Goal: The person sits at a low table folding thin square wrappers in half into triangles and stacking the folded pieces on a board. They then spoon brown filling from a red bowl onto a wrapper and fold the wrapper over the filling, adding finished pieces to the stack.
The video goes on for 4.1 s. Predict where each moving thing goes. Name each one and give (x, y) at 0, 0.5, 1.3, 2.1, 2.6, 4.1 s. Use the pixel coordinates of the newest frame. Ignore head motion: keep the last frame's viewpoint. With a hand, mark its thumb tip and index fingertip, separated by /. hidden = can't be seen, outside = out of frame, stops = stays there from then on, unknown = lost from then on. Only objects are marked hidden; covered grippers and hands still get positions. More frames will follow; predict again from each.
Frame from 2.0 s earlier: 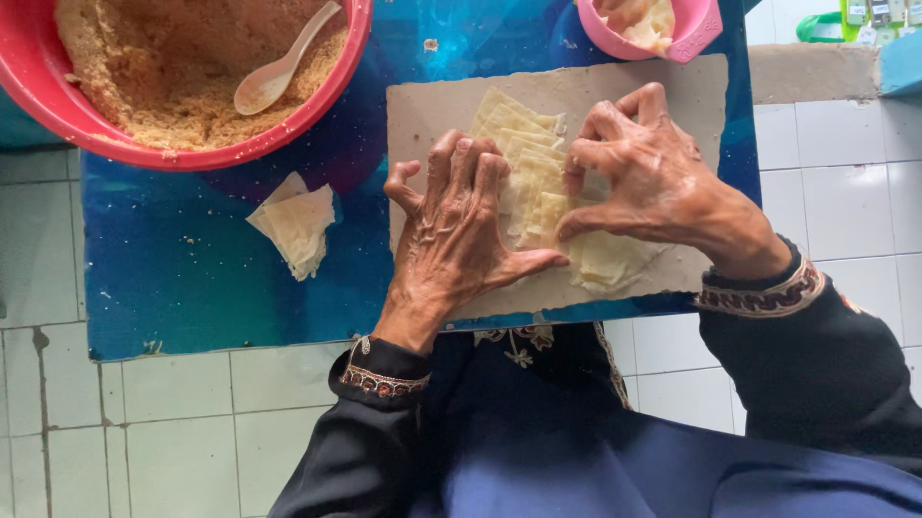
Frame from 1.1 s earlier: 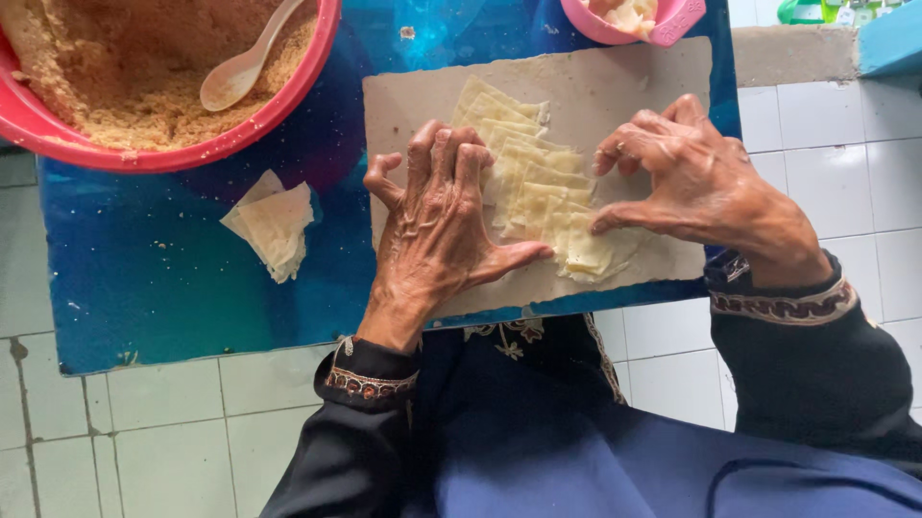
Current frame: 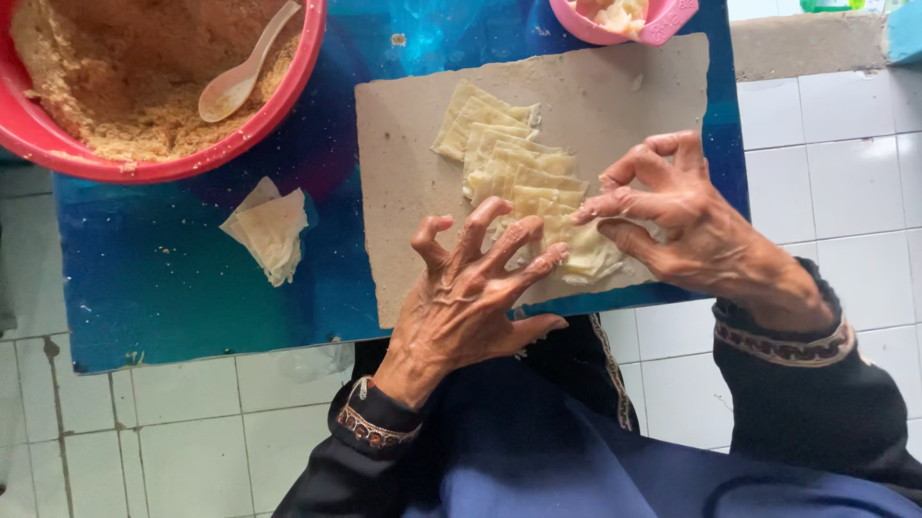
right hand: (600, 236)/(582, 219) (619, 240)/(618, 220) (558, 180)/(591, 154) (558, 239)/(575, 176) (555, 163)/(597, 115) (627, 160)/(591, 153)

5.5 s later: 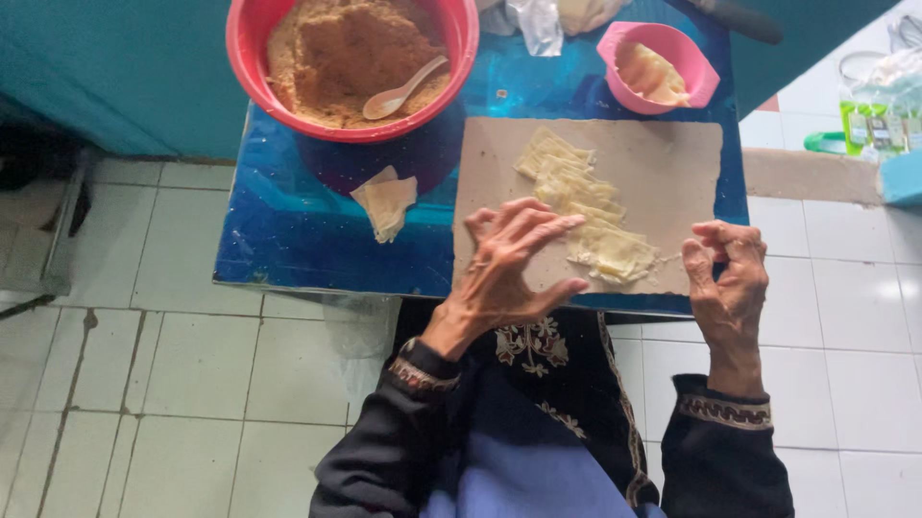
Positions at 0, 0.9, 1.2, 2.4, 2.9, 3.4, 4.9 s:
white plastic spoon: (399, 95) (399, 95) (399, 95) (399, 95) (399, 95) (399, 95) (422, 61)
thin pale pastry wrapper: (619, 255) (615, 251) (635, 245) (495, 252) (498, 263) (488, 251) (488, 251)
left hand: (584, 289)/(580, 219) (585, 316)/(596, 276) (585, 317)/(593, 277) (475, 273)/(475, 263) (480, 281)/(469, 263) (490, 253)/(470, 193) (501, 257)/(469, 185)
right hand: (688, 244)/(700, 232) (620, 283)/(628, 274) (655, 244)/(654, 239) (500, 292)/(495, 262) (541, 287)/(534, 271) (445, 66)/(450, 65) (442, 46)/(438, 45)

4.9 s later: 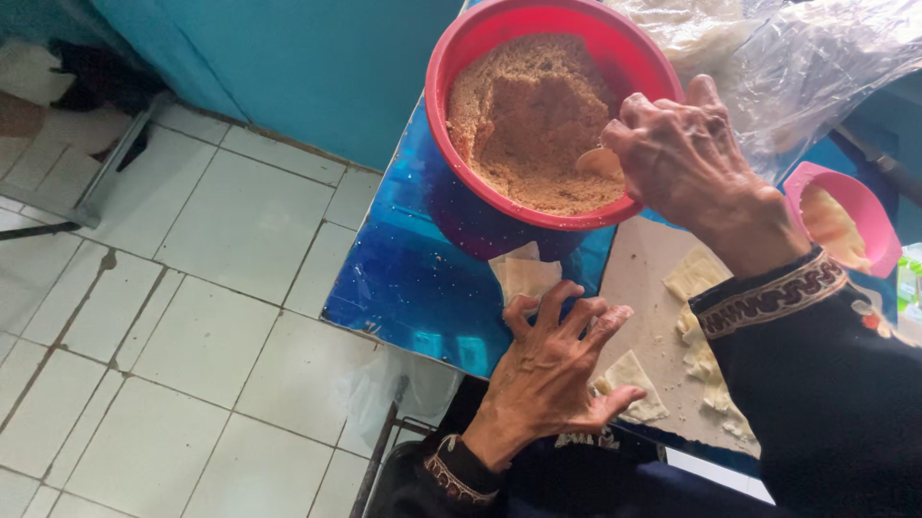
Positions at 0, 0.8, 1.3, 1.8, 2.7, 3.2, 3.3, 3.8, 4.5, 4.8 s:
white plastic spoon: (605, 161) (683, 287) (651, 404) (653, 405) (649, 415) (648, 421) (648, 422) (687, 380) (602, 218) (602, 218)
left hand: (638, 399)/(625, 311) (600, 408)/(599, 365) (608, 428)/(599, 387) (593, 418)/(591, 416) (592, 415)/(593, 408) (590, 428)/(603, 415) (592, 428)/(606, 415) (584, 427)/(605, 416) (591, 429)/(611, 414) (591, 430)/(614, 415)
right hand: (627, 151)/(621, 146) (708, 278)/(699, 264) (666, 412)/(675, 396) (661, 411)/(679, 408) (672, 425)/(675, 420) (670, 433)/(674, 424) (670, 431)/(676, 427) (699, 396)/(707, 380) (666, 405)/(674, 386) (649, 429)/(661, 418)

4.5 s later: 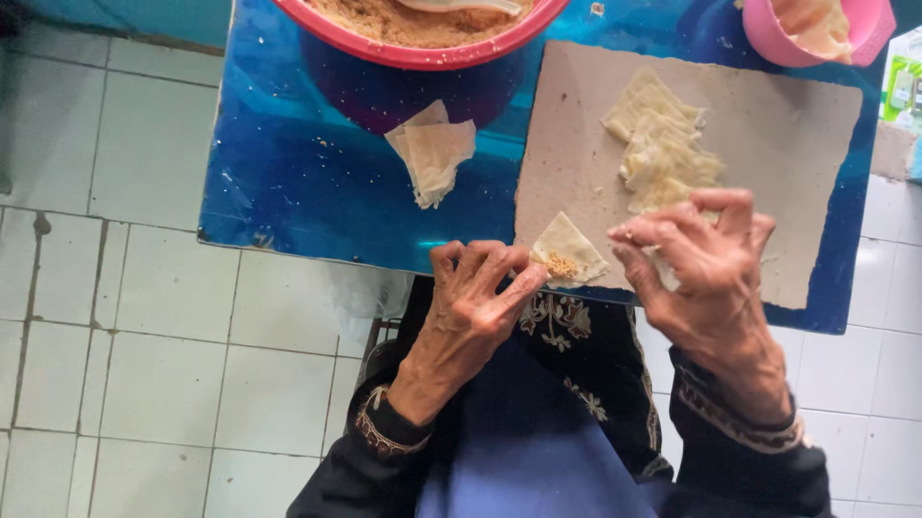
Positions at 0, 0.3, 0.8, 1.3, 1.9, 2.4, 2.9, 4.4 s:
left hand: (529, 288)/(544, 269) (529, 289)/(546, 269) (528, 290)/(552, 264) (547, 282)/(553, 268) (542, 285)/(537, 256) (531, 280)/(549, 262) (537, 281)/(544, 265) (541, 267)/(554, 244)
right hand: (604, 249)/(608, 225) (596, 278)/(605, 264) (569, 290)/(578, 265) (565, 281)/(582, 255) (560, 282)/(564, 267) (562, 276)/(573, 260) (567, 293)/(555, 267) (569, 268)/(563, 248)

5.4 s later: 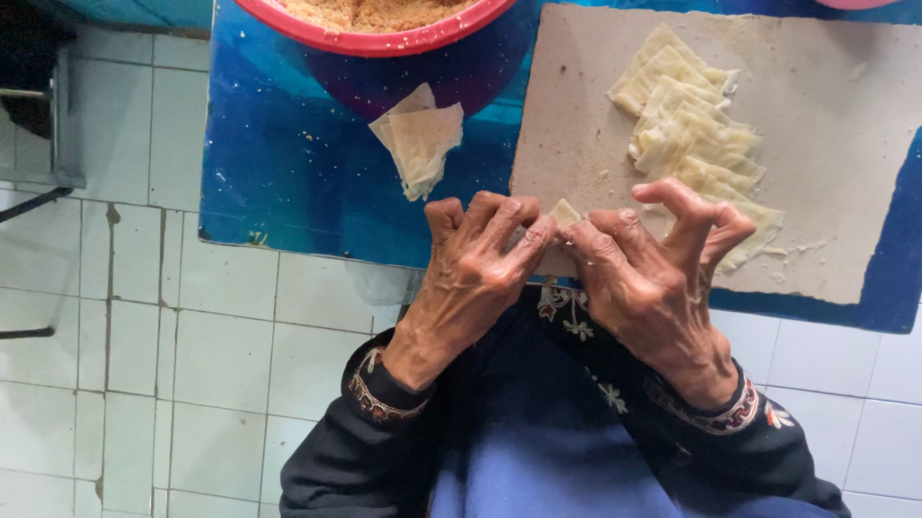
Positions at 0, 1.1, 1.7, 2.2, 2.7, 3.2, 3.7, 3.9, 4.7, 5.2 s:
thin pale pastry wrapper: (563, 217) (575, 200) (476, 132) (445, 91) stops
thin pale pastry wrapper: (758, 230) (758, 230) (758, 230) (737, 222) (755, 185) (572, 220) (548, 207) stops
left hand: (536, 248)/(553, 218) (579, 241)/(559, 169) (470, 143)/(468, 122) (661, 291)/(704, 237) (640, 252)/(650, 188) (534, 242)/(546, 222) (561, 258)/(544, 201) (559, 253)/(546, 191) (563, 252)/(547, 193) (550, 245)/(540, 192)
right hand: (580, 242)/(572, 231) (641, 238)/(627, 210) (713, 264)/(730, 252) (732, 244)/(748, 239) (759, 182)/(770, 173) (601, 210)/(612, 190) outside outside outside outside

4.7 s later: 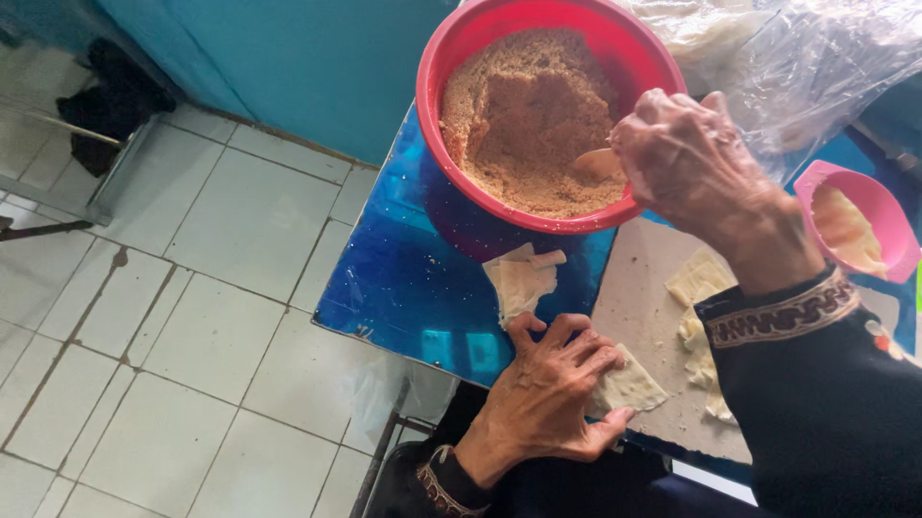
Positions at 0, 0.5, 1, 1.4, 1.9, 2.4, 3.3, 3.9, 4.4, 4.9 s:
white plastic spoon: (605, 163) (613, 166) (642, 168) (670, 349) (644, 397) (650, 403) (594, 222) stops
thin pale pastry wrapper: (630, 384) (634, 386) (632, 389) (637, 396) (637, 393) (638, 396) (645, 400) (641, 405) (643, 395) (642, 388)
left hand: (624, 420)/(616, 365) (615, 412)/(615, 364) (589, 412)/(607, 367) (578, 416)/(591, 399) (590, 405)/(598, 379) (588, 405)/(598, 379) (591, 408)/(591, 401) (590, 403)/(594, 397) (606, 412)/(610, 399) (613, 410)/(615, 376)
right hand: (626, 146)/(633, 144) (640, 139)/(638, 141) (692, 152)/(684, 145) (698, 354)/(699, 339) (679, 419)/(690, 410) (686, 426)/(698, 418) (668, 337)/(676, 313) (655, 420)/(667, 412) (634, 427)/(645, 400) (626, 416)/(643, 390)

